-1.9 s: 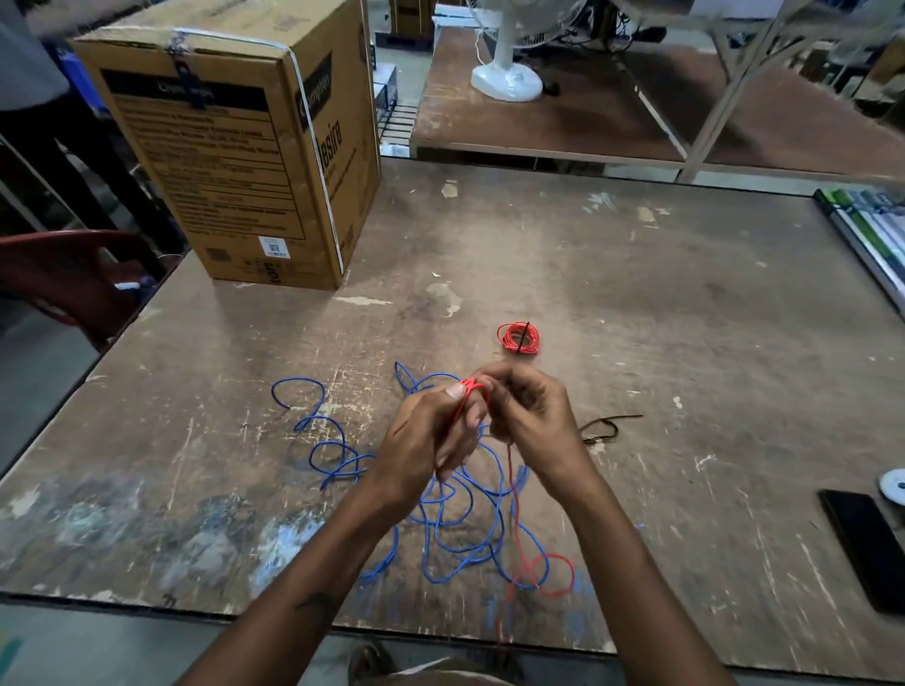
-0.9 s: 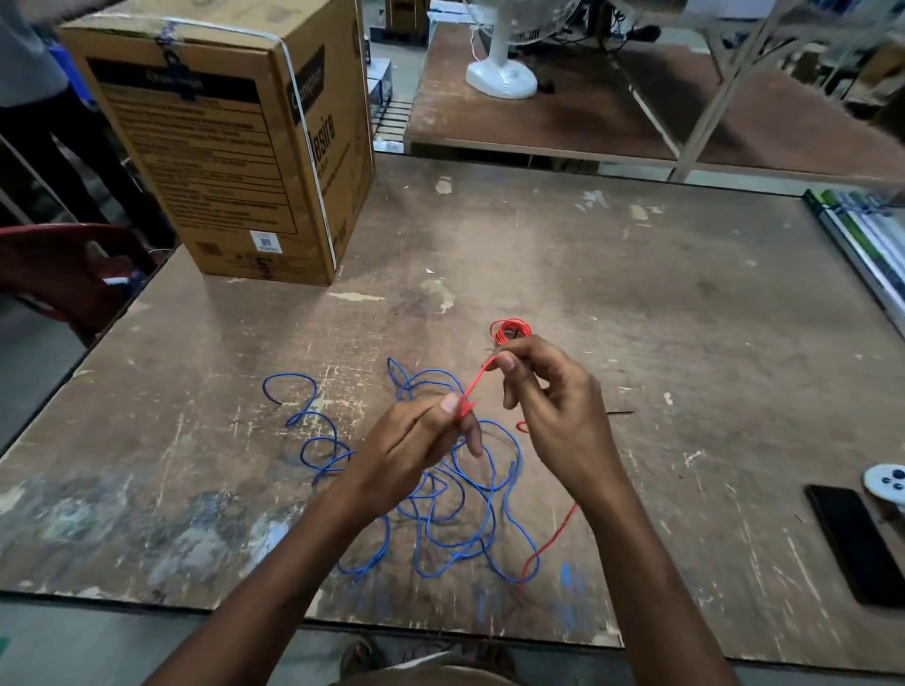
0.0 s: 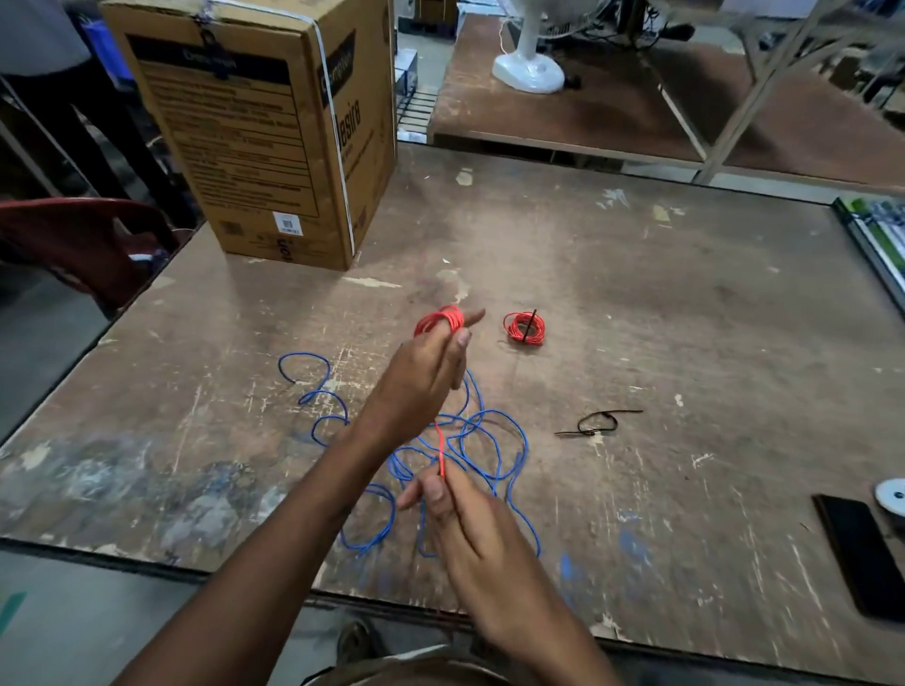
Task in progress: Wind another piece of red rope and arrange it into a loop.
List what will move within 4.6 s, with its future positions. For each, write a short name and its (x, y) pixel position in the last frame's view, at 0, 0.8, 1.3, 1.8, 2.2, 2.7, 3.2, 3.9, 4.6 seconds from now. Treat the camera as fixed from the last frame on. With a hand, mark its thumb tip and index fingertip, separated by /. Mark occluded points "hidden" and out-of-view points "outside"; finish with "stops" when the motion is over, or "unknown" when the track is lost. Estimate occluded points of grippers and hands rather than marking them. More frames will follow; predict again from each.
red rope: (443, 321) (481, 359) (493, 419) (475, 348) (511, 412) (489, 365) (485, 368) (478, 405) (485, 411)
left hand: (460, 326)/(491, 320) (483, 356)/(509, 400) (488, 408)/(525, 441) (473, 339)/(515, 340) (505, 399)/(537, 436) (484, 353)/(534, 352) (505, 379)/(516, 359) (509, 420)/(472, 431) (506, 406)/(505, 439)
right hand: (432, 474)/(409, 497) (456, 477)/(435, 474) (565, 343)/(544, 368) (464, 484)/(447, 472) (555, 367)/(542, 380) (494, 444)/(478, 464) (491, 456)/(483, 469) (524, 418)/(512, 455) (534, 430)/(525, 423)

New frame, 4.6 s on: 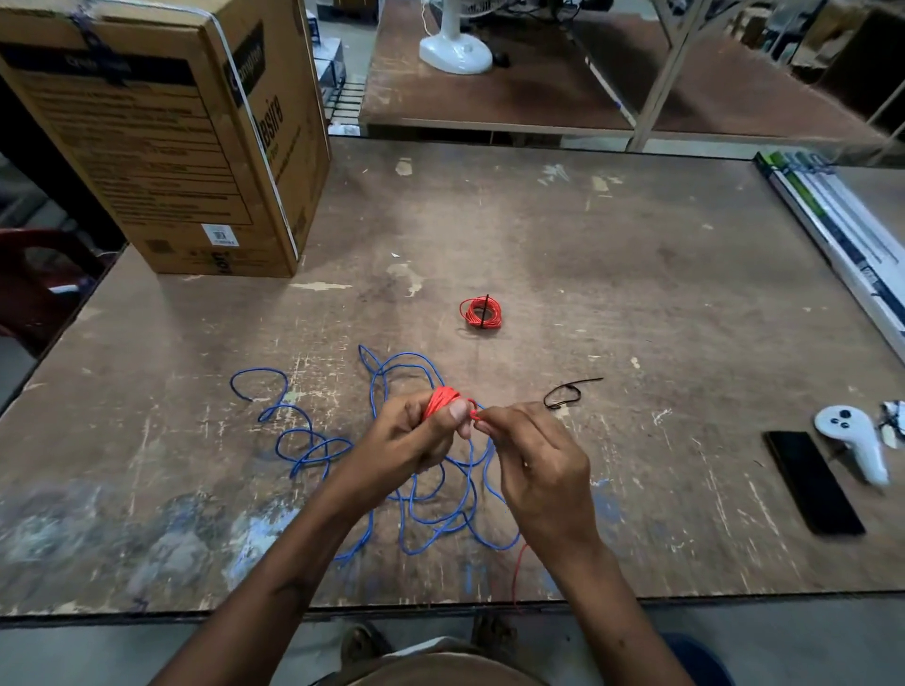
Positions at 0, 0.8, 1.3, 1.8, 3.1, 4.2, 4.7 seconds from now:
red rope: (444, 403) (427, 403) (454, 434) (455, 393) (456, 428) (461, 410) (419, 339)
left hand: (463, 395)/(466, 428) (449, 403)/(451, 428) (457, 406)/(465, 452) (453, 378)/(494, 410) (449, 398)/(437, 456) (451, 392)/(479, 432) (415, 332)/(453, 351)
right hand: (494, 414)/(485, 408) (485, 395)/(490, 397) (490, 379)/(489, 379) (456, 432)/(439, 439) (483, 398)/(476, 434) (505, 356)/(485, 374) (432, 454)/(413, 463)

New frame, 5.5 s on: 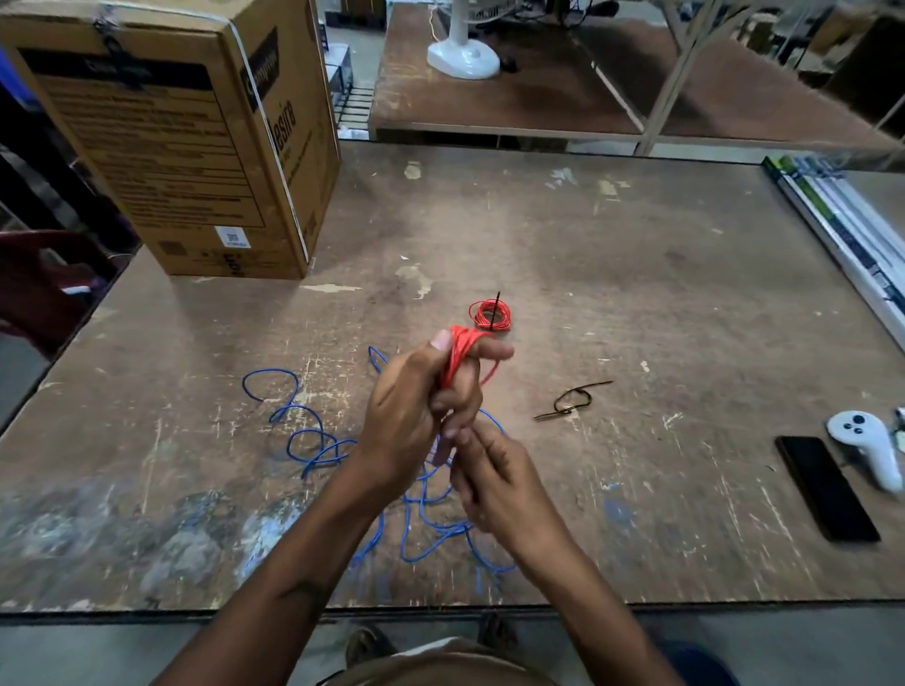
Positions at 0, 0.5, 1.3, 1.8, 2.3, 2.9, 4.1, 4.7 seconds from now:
red rope: (462, 349) (444, 369) (425, 345) (461, 413) (452, 399) (430, 372) (427, 386) (430, 384)
left hand: (447, 332)/(508, 351) (449, 361)/(477, 388) (430, 348)/(461, 369) (449, 383)/(481, 434) (439, 361)/(442, 428) (405, 345)/(448, 375) (439, 371)/(453, 361) (431, 362)/(454, 359)
right hand: (456, 422)/(445, 457) (488, 404)/(474, 430) (434, 450)/(420, 470) (489, 380)/(476, 374) (476, 413)/(455, 365) (452, 443)/(452, 372) (472, 423)/(467, 409) (451, 410)/(443, 392)

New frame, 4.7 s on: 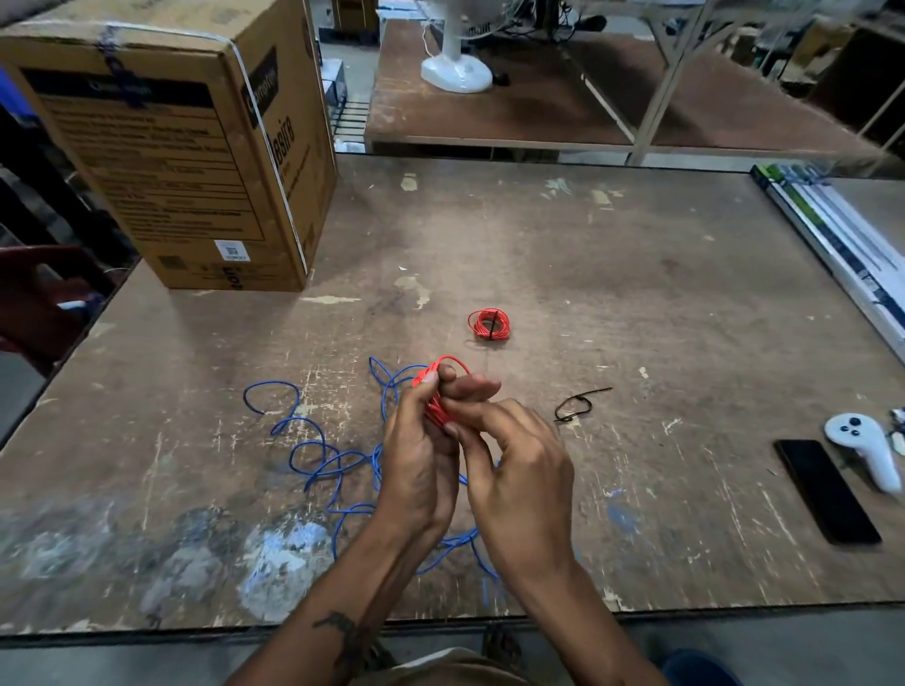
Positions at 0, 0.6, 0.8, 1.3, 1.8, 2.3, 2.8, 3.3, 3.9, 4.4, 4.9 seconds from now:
red rope: (436, 395) (450, 392) (467, 399) (476, 382) (477, 383) (477, 396) (477, 401) (455, 408) (462, 412) (493, 408) (480, 418)
left hand: (436, 372)/(458, 369) (434, 380)/(490, 375) (455, 378)/(494, 375) (474, 371)/(500, 366) (480, 384)/(499, 361) (482, 391)/(498, 392) (482, 391)/(496, 408) (458, 408)/(468, 425) (452, 407)/(478, 427) (501, 409)/(499, 417) (461, 349)/(483, 397)
right hand: (457, 420)/(448, 402) (456, 426)/(465, 403) (466, 426)/(475, 419) (477, 412)/(482, 404) (493, 408)/(493, 384) (492, 416)/(492, 399) (492, 425)/(486, 403) (475, 429)/(471, 412) (471, 433)/(469, 418) (503, 423)/(494, 414) (481, 421)/(478, 410)

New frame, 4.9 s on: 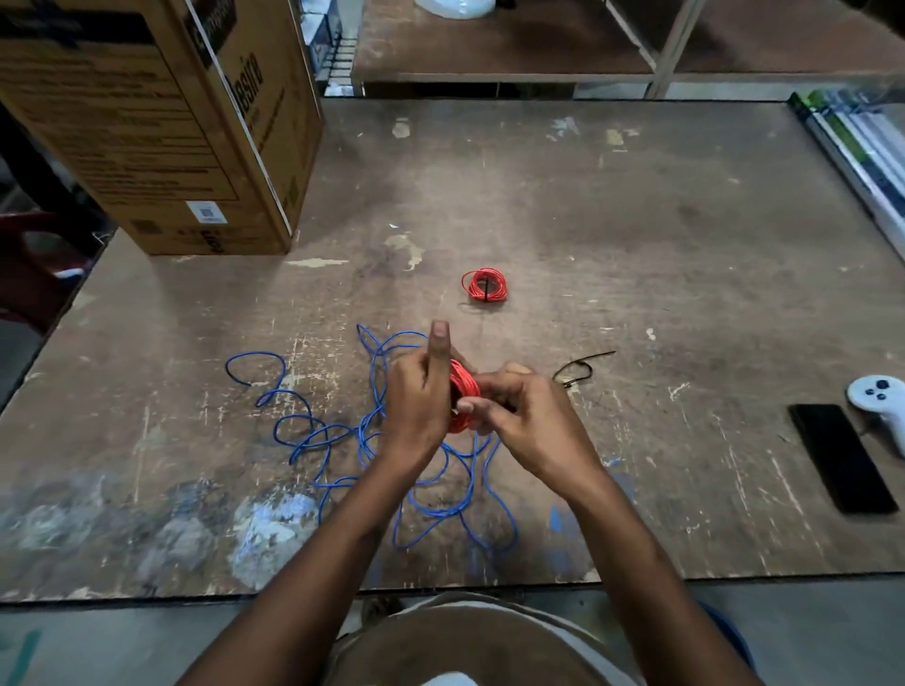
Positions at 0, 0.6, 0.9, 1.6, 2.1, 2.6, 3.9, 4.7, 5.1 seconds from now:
red rope: (461, 393) (437, 379) (429, 386) (424, 401) (435, 407) (462, 420) (452, 372) (491, 391) (517, 369)
left hand: (438, 319)/(464, 370) (408, 319)/(410, 353) (407, 328)/(410, 360) (399, 327)/(424, 369) (407, 340)/(432, 375) (473, 335)/(458, 384) (427, 326)/(429, 349) (479, 363)/(487, 392) (510, 332)/(516, 366)
right hand: (462, 396)/(460, 385) (447, 378)/(459, 361) (445, 373)/(461, 379) (430, 404)/(457, 410) (437, 391)/(461, 410) (462, 374)/(480, 405) (450, 369)/(458, 365) (503, 369)/(497, 360) (528, 361)/(522, 343)

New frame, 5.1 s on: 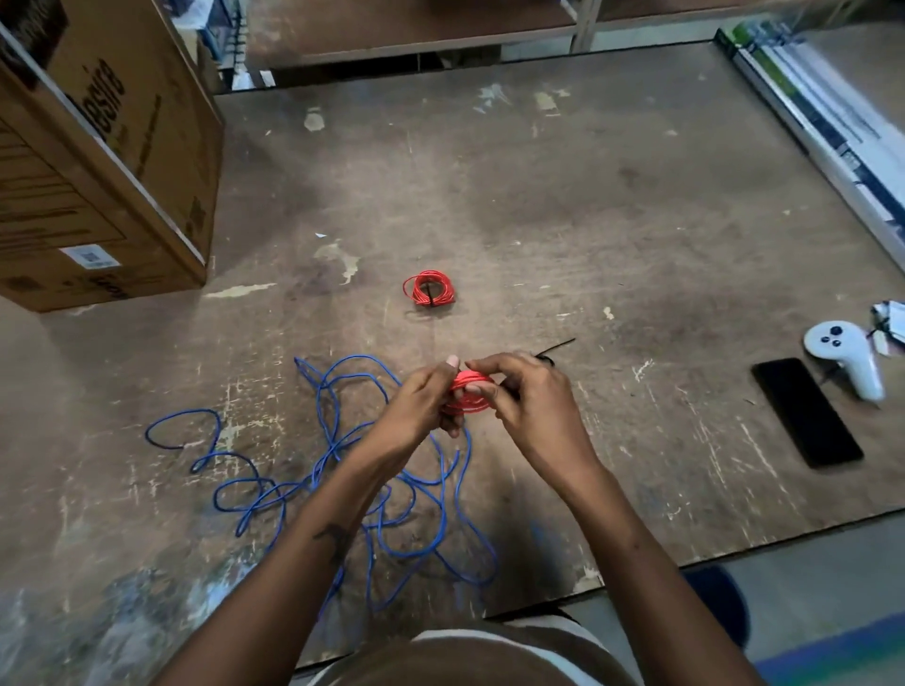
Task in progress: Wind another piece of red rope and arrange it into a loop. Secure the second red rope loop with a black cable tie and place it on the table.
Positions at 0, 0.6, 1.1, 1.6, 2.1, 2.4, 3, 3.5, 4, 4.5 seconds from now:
red rope: (470, 390) (499, 376) (492, 371) (484, 371) (491, 386) (478, 404) (464, 425) (446, 430) (434, 440) (413, 442)
black cable tie: (522, 390) (522, 390) (524, 390) (535, 393) (497, 417) (481, 446) (451, 471) (452, 479) (443, 415) (419, 431)
left hand: (457, 351)/(469, 388) (487, 355)/(490, 376) (478, 350)/(482, 373) (471, 344)/(473, 373) (469, 365)/(465, 380) (456, 387)/(451, 392) (439, 410)/(466, 412) (426, 407)/(432, 423) (425, 411)/(422, 425) (413, 416)/(410, 434)
right hand: (480, 380)/(471, 361) (552, 383)/(534, 351) (542, 388)/(531, 377) (537, 374)/(533, 368) (504, 407)/(497, 400) (491, 422)/(484, 413) (473, 437)/(480, 445) (455, 453)/(456, 452) (455, 425)/(454, 403) (438, 434)/(439, 436)

